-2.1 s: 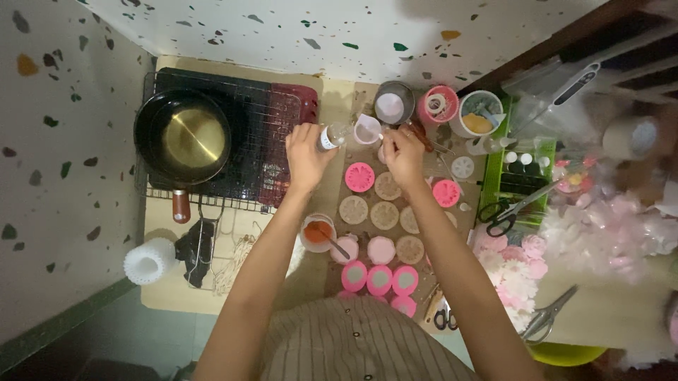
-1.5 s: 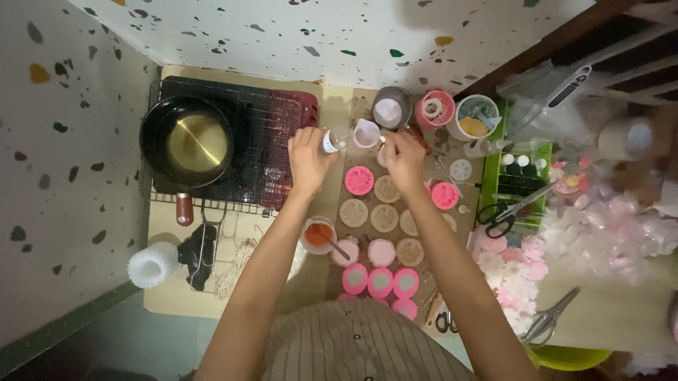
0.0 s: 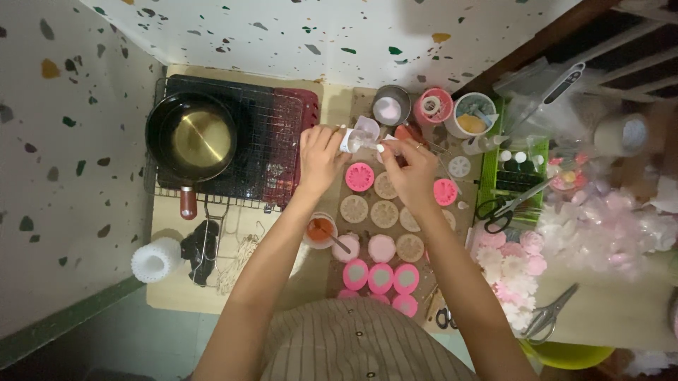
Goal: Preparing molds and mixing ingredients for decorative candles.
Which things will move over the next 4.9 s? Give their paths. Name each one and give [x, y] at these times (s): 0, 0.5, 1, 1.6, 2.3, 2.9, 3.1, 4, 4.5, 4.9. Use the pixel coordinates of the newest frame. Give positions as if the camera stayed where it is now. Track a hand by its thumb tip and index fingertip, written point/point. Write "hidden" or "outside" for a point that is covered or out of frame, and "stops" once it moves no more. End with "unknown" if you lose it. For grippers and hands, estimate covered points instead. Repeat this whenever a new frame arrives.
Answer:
small clear bottle with white label: [351, 141] [351, 141] [346, 135] [338, 129] [336, 129] [335, 130] [335, 130] [334, 133] [346, 139] [348, 143]
clear plastic pipette: [372, 145] [373, 146] [397, 140] [380, 129] [377, 128] [374, 128] [374, 128] [401, 134] [381, 148] [370, 150]
left hand: [348, 155]/[345, 129] [349, 153]/[345, 129] [343, 150]/[338, 125] [338, 145]/[328, 122] [337, 144]/[327, 123] [335, 145]/[326, 125] [335, 145]/[326, 124] [333, 149]/[325, 127] [344, 155]/[339, 129] [345, 155]/[341, 130]
right hand: [385, 148]/[385, 145] [385, 148]/[388, 144] [419, 142]/[420, 140] [393, 130]/[394, 128] [388, 129]/[390, 126] [384, 130]/[384, 127] [384, 130]/[384, 127] [429, 136]/[430, 133] [404, 151]/[404, 150] [383, 154]/[386, 146]

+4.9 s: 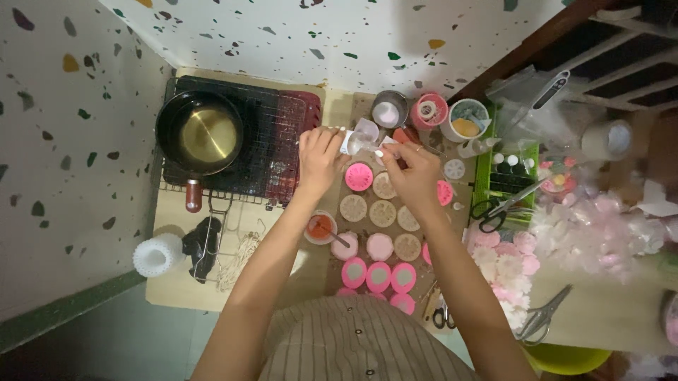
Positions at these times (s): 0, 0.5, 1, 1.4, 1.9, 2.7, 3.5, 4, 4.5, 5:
small clear bottle with white label: [351, 143] [352, 142] [356, 136] [331, 129] [332, 138] [324, 158] [304, 228] [286, 245] [287, 246] [293, 246]
clear plastic pipette: [372, 149] [373, 148] [383, 141] [398, 133] [390, 137] [388, 141] [411, 147] [393, 139] [435, 147] hidden
left hand: [347, 155]/[345, 130] [349, 154]/[345, 131] [349, 150]/[347, 127] [335, 143]/[323, 124] [336, 153]/[323, 133] [331, 167]/[317, 152] [314, 232]/[294, 220] [301, 245]/[277, 238] [301, 249]/[279, 241] [308, 251]/[287, 243]
right hand: [384, 152]/[387, 146] [383, 150]/[388, 145] [407, 146]/[408, 144] [420, 134]/[420, 136] [395, 129]/[397, 130] [391, 134]/[393, 136] [427, 150]/[427, 148] [400, 132]/[400, 132] [458, 162]/[456, 156] [433, 208]/[435, 208]

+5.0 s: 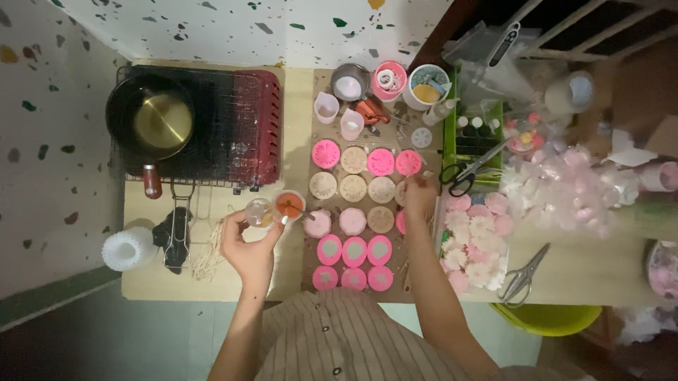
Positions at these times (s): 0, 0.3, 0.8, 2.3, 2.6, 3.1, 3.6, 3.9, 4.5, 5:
small clear bottle with white label: [258, 213] [250, 217] [243, 253] [262, 231] stops
pink silicone measuring cup: [352, 124] [352, 124] [341, 122] [328, 327] [354, 363] [351, 349] [351, 355] [358, 351] [369, 337] [334, 328]
left hand: [279, 221]/[257, 214] [271, 223]/[248, 218] [260, 249]/[243, 245] [318, 236]/[338, 240] [346, 256]/[368, 261] [354, 255]/[372, 266] [356, 263]/[374, 276] [360, 258]/[373, 267] [361, 260]/[379, 273] [330, 276]/[347, 266]
right hand: [410, 176]/[412, 176] [393, 169]/[405, 166] [338, 139]/[350, 115] [310, 302]/[343, 288] [331, 318]/[376, 313] [378, 334]/[386, 294] [383, 331]/[376, 305] [382, 327]/[381, 310] [390, 319]/[391, 307] [323, 317]/[352, 290]

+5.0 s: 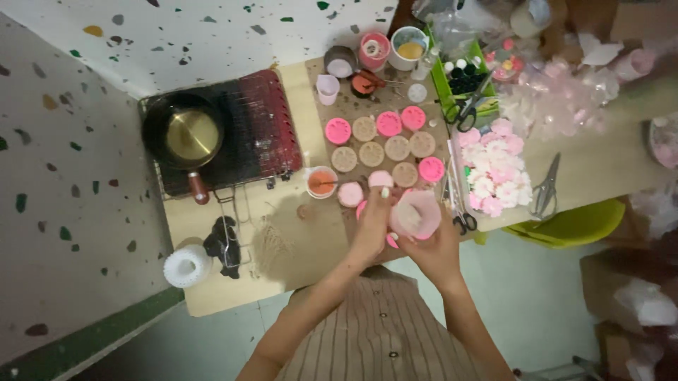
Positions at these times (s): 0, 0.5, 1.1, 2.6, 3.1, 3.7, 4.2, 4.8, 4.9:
pink silicone measuring cup: [415, 215] [358, 198] [369, 227] [430, 216] [476, 240] [463, 205] [447, 172] [418, 126] [419, 130]
pale green wax disc: hidden hidden [370, 234] [446, 224] [487, 223] [483, 174] [479, 135] [439, 25] [429, 26]
left hand: [391, 198]/[401, 189] [376, 221]/[375, 183] [391, 277]/[394, 216] [489, 261]/[488, 220] [507, 249]/[510, 214] [482, 200]/[497, 167] [469, 176]/[461, 127] [447, 114]/[421, 90] [449, 113]/[422, 90]
right hand: [395, 237]/[414, 202] [365, 232]/[380, 205] [387, 245]/[400, 248] [470, 226]/[482, 239] [499, 202]/[537, 196] [509, 194]/[512, 172] [493, 148]/[491, 127] [452, 16]/[454, 24] [436, 18]/[443, 25]

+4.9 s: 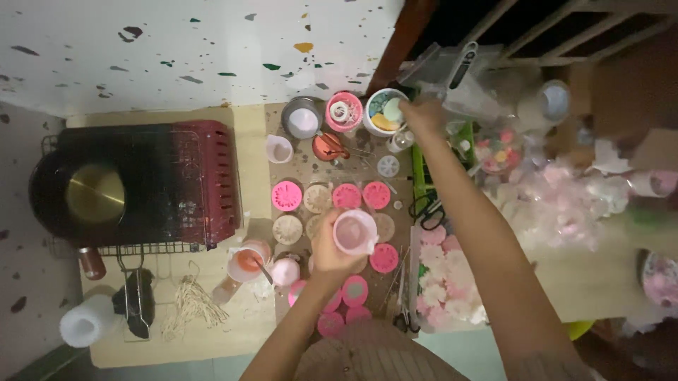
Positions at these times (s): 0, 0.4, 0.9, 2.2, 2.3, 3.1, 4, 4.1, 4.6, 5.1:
small clear bottle with white label: [225, 291] [225, 291] [225, 291] [225, 291] [225, 291] [213, 302] [218, 277] [225, 264] [255, 247] [253, 261]
clear plastic pipette: hidden hidden hidden hidden hidden hidden [333, 183] [320, 190] [325, 254] [284, 276]
pink silicone measuring cup: [355, 233] [344, 239] [331, 231] [294, 179] stops
pale green wax disc: [393, 109] [385, 109] [378, 114] stops
left hand: [374, 246]/[348, 213] [361, 237]/[334, 208] [345, 235]/[314, 209] [246, 319]/[244, 316] [246, 311]/[240, 310] [224, 300]/[203, 296] [231, 286]/[204, 271] [234, 277]/[209, 257] [250, 266]/[233, 240] [251, 276]/[236, 257]
right hand: [401, 104]/[409, 109] [390, 101]/[408, 104] [393, 118]/[394, 121] [316, 189]/[315, 172] [325, 198]/[326, 192] [367, 218]/[375, 216] [334, 192]/[335, 189] [338, 199]/[339, 189] [356, 259]/[356, 252] [303, 276]/[304, 274]

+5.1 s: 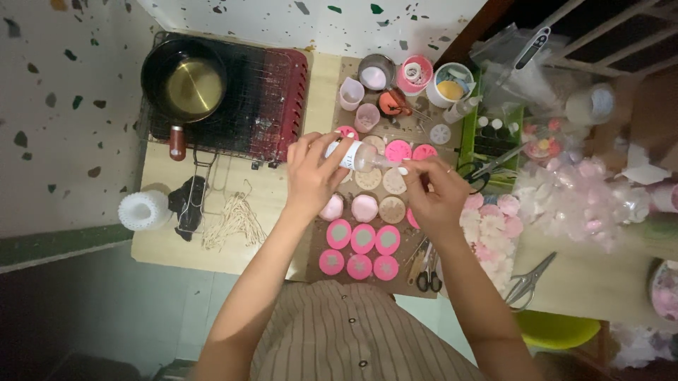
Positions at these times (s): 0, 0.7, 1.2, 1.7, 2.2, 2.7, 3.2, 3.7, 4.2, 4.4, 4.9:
small clear bottle with white label: [352, 155] [351, 155] [353, 157] [356, 152] [367, 141] [352, 116] [343, 114] [343, 113] [346, 112] stops
clear plastic pipette: [389, 164] [387, 163] [388, 163] [391, 159] [397, 145] [407, 122] [390, 114] stops
left hand: [345, 169]/[350, 139] [346, 168]/[350, 139] [349, 170]/[353, 141] [349, 168]/[353, 137] [355, 156]/[359, 123] [345, 133]/[343, 105] stops
right hand: [407, 167]/[408, 165] [399, 167]/[403, 160] [401, 168]/[404, 153] [401, 165]/[403, 152] [409, 147]/[409, 139] [435, 127]/[433, 121] [403, 113]/[405, 111] [399, 114]/[401, 115] [399, 120]/[402, 113] [400, 120]/[402, 118] [404, 118]/[407, 119]

